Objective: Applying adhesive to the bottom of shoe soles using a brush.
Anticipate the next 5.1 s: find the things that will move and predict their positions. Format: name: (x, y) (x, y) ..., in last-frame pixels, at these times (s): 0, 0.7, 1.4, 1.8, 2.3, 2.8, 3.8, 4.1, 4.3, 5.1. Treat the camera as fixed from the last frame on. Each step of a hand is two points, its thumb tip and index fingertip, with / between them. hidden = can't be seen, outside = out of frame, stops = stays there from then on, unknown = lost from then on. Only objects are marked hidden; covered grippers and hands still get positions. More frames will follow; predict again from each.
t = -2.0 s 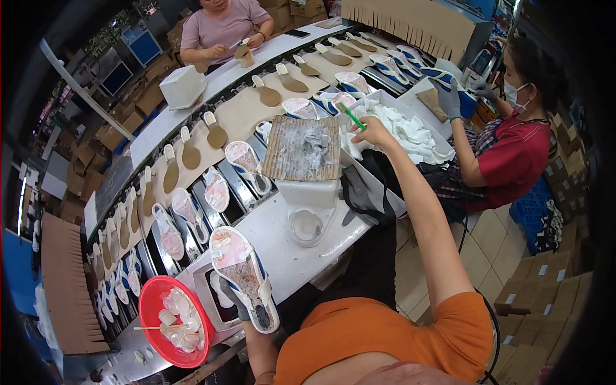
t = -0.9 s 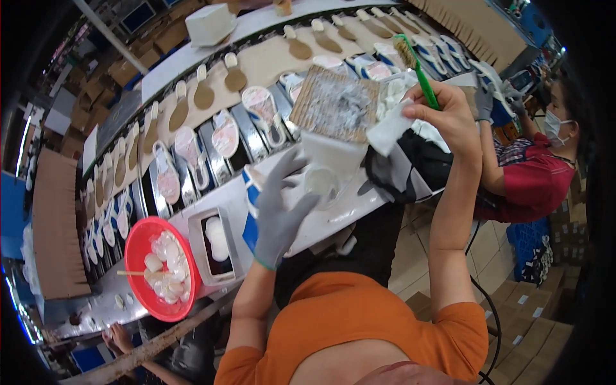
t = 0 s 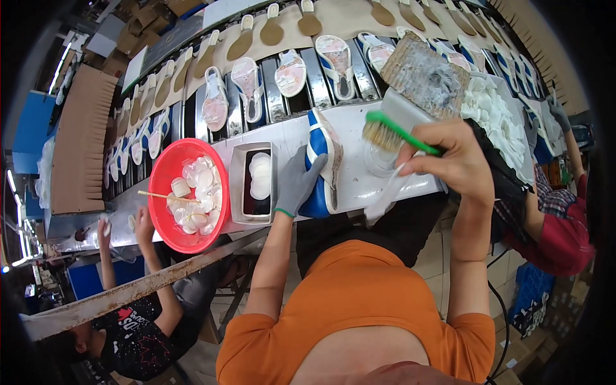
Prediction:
green-handled brush: (402, 134) (336, 143) (351, 224) (376, 101) (442, 90) (442, 125) (383, 155) (246, 96) (211, 111) (214, 130)
blue and white wedge sandal: (322, 164) (337, 166) (322, 162) (317, 153) (152, 101) (186, 111) (165, 126) stops
white padding strip: (385, 197) (346, 189) (328, 177) (317, 161) hidden hidden hidden hidden hidden hidden
left hand: (322, 158)/(310, 153) (315, 156)/(325, 140) (294, 153)/(310, 142) (284, 136)/(303, 124) (137, 92)/(132, 107) (171, 105)/(171, 106) (266, 120)/(242, 108) (291, 149)/(266, 129) (301, 164)/(278, 137) (301, 172)/(285, 144)
right hand: (402, 168)/(407, 161) (349, 165)/(357, 155) (372, 215)/(371, 206) (387, 113)/(390, 103) (441, 115)/(441, 105) (443, 148)/(442, 136) (392, 171)/(392, 162) (261, 100)/(259, 104) (227, 109)/(225, 104) (227, 122)/(224, 123)

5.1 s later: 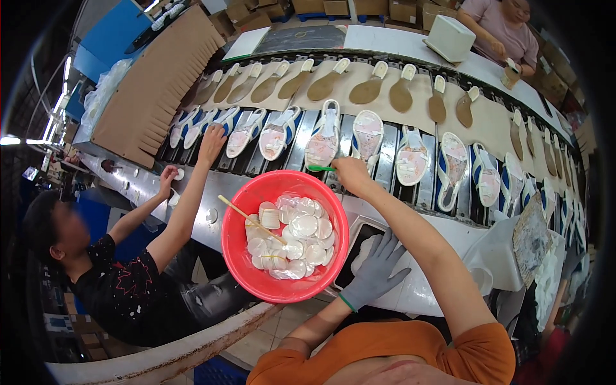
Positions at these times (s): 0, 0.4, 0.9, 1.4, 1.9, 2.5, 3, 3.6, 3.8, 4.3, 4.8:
green-handled brush: (324, 168) (415, 163) (408, 177) (415, 196) (470, 288) (454, 280) (480, 295) (470, 294) (451, 295) (450, 290) (457, 283)
blue and white wedge sandal: (366, 141) (366, 141) (366, 141) (355, 133) (336, 129) (380, 243) (383, 264) (397, 289) (400, 288) (406, 291) (406, 292)
left hand: (406, 270)/(407, 238) (410, 273)/(415, 246) (404, 252)/(403, 226) (364, 124)/(331, 112) (365, 139)/(325, 123) (377, 278)/(421, 216) (421, 288)/(421, 266) (423, 306)/(420, 280) (423, 303)/(418, 278) (417, 298)/(413, 278) (412, 293)/(418, 281)
right hand: (343, 170)/(339, 168) (420, 176)/(421, 171) (423, 186)/(422, 183) (428, 206)/(427, 203) (473, 305)/(475, 297) (458, 280)/(423, 295) (479, 309)/(484, 304) (472, 308)/(472, 304) (458, 309)/(458, 303) (457, 304)/(458, 299) (462, 299)/(463, 295)

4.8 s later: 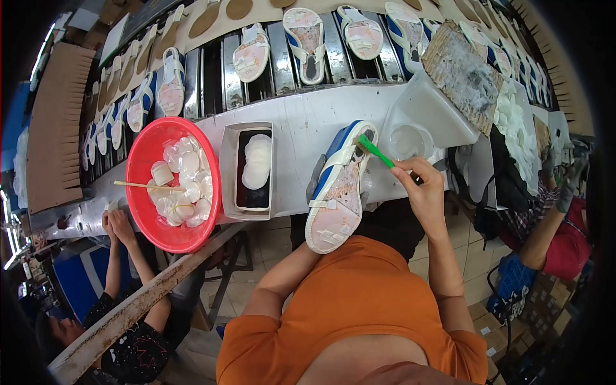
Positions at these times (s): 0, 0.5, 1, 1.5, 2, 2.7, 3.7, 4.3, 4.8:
green-handled brush: (379, 155) (374, 162) (374, 160) (365, 194) (362, 195) (328, 249) (342, 207) (413, 160) (411, 166)
blue and white wedge sandal: (340, 187) (338, 187) (340, 187) (342, 188) (345, 186) (343, 180) (327, 140) (321, 166) (364, 173)
left hand: (325, 185)/(335, 169) (330, 181)/(347, 165) (325, 183)/(347, 165) (324, 187)/(346, 167) (324, 184)/(348, 163) (352, 185)/(343, 158) (340, 170)/(339, 155) (290, 147)/(311, 131) (336, 152)/(358, 145)
right hand: (396, 174)/(396, 167) (396, 173)/(397, 166) (392, 175)/(390, 169) (385, 206)/(383, 197) (388, 207)/(388, 198) (371, 239)/(369, 231) (375, 209)/(374, 202) (428, 174)/(430, 172) (433, 176)/(432, 170)

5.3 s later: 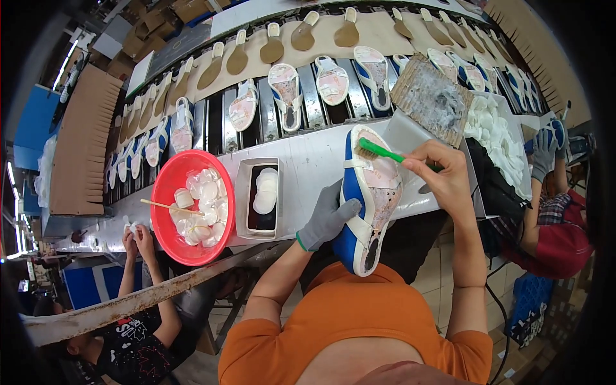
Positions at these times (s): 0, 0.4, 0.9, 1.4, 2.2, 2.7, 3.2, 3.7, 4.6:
green-handled brush: (387, 154) (393, 178) (382, 207) (358, 181) (371, 138) (405, 181) (402, 181) (369, 151) (373, 194)
blue and white wedge sandal: (369, 199) (366, 198) (353, 190) (348, 186) (352, 194) (327, 178) (319, 195) (348, 201) (339, 174)
left hand: (357, 202)/(364, 183) (347, 188)/(361, 181) (327, 173)/(347, 170) (317, 171)/(339, 169) (323, 188)/(341, 174) (303, 160)/(321, 148) (296, 178)/(312, 167) (327, 195)/(342, 180) (314, 155)/(333, 152)
right hand: (408, 169)/(410, 163) (411, 179)/(416, 171) (406, 205)/(410, 197) (391, 186)/(396, 182) (396, 163)/(401, 160) (419, 192)/(422, 185) (416, 191)/(420, 193) (393, 168)/(395, 165) (397, 206)/(398, 199)

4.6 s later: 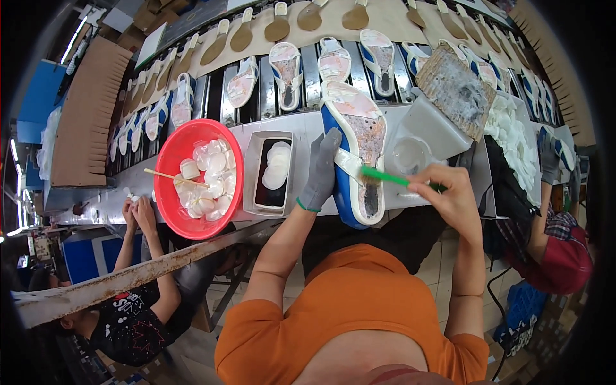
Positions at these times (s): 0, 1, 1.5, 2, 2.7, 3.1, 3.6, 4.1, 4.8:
green-handled brush: (390, 178) (392, 201) (392, 176) (391, 196) (361, 199) (357, 163) (375, 151) (508, 114) (556, 106)
blue and white wedge sandal: (355, 154) (359, 151) (358, 147) (358, 146) (375, 195) (347, 164) (292, 161) (298, 158) (304, 165)
left hand: (331, 132)/(350, 131) (337, 127)/(352, 129) (336, 123)/(351, 124) (335, 121)/(353, 127) (356, 151)/(380, 149) (318, 131)/(340, 121) (313, 156)/(339, 142) (275, 148)/(296, 127) (272, 154)/(294, 132)
right hand: (413, 193)/(414, 186) (414, 196)/(417, 188) (414, 186)/(417, 179) (411, 195)/(412, 184) (376, 179)/(367, 165) (395, 169)/(396, 160) (418, 158)/(425, 151) (501, 130)/(511, 125) (538, 116)/(540, 115)

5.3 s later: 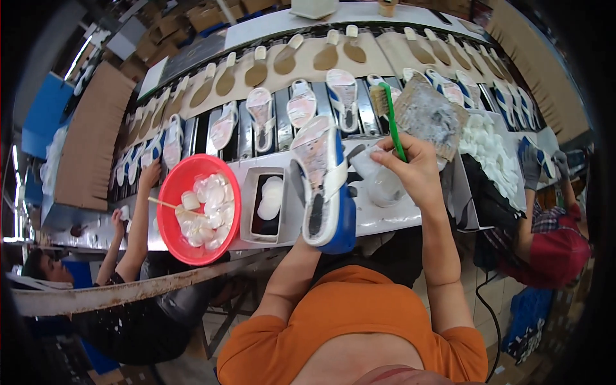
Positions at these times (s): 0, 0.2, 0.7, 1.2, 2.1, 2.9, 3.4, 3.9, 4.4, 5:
green-handled brush: (392, 120) (390, 123) (428, 149) (339, 151) (360, 191) (441, 101) (452, 112) (480, 146) (393, 177) (415, 191)
blue and white wedge sandal: (323, 183) (314, 183) (308, 185) (321, 197) (308, 195) (151, 127) (152, 148) (161, 143) stops
blue and white wedge sandal: (260, 117) (260, 117) (260, 117) (260, 117) (260, 117) (260, 117) (260, 117) (243, 116) (215, 82) (324, 192)
white padding strip: (371, 166) (377, 175) (397, 205) (350, 208) (339, 200) hidden hidden hidden hidden hidden
left hand: (317, 172)/(340, 160) (304, 171)/(336, 168) (291, 159)/(313, 143) (310, 166)/(335, 154) (296, 166)/(318, 153) (187, 102)/(173, 116) (153, 136)/(154, 129) (269, 120)/(231, 110) (188, 106)/(192, 82) (326, 206)/(320, 187)
right hand: (376, 156)/(379, 150) (371, 158)/(375, 154) (401, 188)/(400, 180) (353, 184)/(357, 174) (382, 202)/(382, 194) (445, 129)/(444, 120) (453, 137)/(450, 129) (480, 169)/(476, 160) (398, 188)/(371, 187) (409, 213)/(414, 192)

